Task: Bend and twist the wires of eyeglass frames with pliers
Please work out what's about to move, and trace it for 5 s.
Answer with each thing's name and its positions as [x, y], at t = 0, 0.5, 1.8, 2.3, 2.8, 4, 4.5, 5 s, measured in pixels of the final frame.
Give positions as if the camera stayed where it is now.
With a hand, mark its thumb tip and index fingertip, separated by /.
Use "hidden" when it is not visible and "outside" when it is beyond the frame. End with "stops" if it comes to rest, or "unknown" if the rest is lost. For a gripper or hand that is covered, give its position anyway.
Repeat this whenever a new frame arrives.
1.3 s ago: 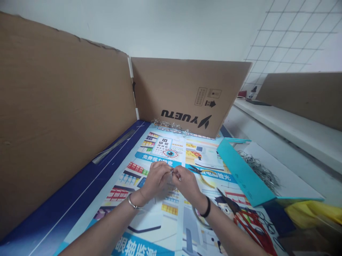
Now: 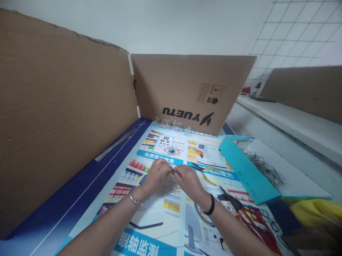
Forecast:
yellow-handled pliers: [204, 171] [204, 171] [204, 171] [204, 171] [201, 169] [200, 166] [188, 176] [193, 178]
left hand: [171, 170]/[173, 173] [170, 168]/[171, 171] [169, 168]/[170, 170] [168, 167]/[170, 169] [166, 166]/[168, 168] [166, 166]/[168, 167] [166, 166]/[167, 167] [170, 169]/[171, 170]
right hand: [176, 172]/[174, 176] [176, 172]/[174, 175] [177, 173]/[175, 168] [176, 171]/[174, 173] [203, 177]/[202, 165] [208, 171]/[201, 170] [188, 179]/[189, 182] [191, 180]/[195, 182]

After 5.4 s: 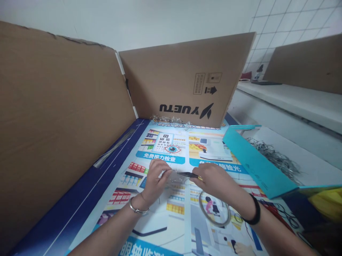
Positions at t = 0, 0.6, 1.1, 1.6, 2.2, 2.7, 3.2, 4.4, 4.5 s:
yellow-handled pliers: [193, 176] [195, 175] [185, 165] [185, 163] [181, 163] [181, 164] [183, 165] [188, 165] [187, 164]
left hand: [170, 170]/[172, 172] [173, 171]/[173, 173] [167, 166]/[167, 170] [164, 165]/[166, 169] [165, 166]/[166, 171] [165, 166]/[165, 173] [168, 167]/[167, 173] stops
right hand: [192, 178]/[199, 180] [195, 176]/[201, 179] [189, 164]/[195, 166] [188, 165]/[193, 163] [186, 162]/[191, 163] [186, 163]/[190, 165] [187, 165]/[192, 165] [190, 165]/[196, 166] [191, 165]/[196, 166]

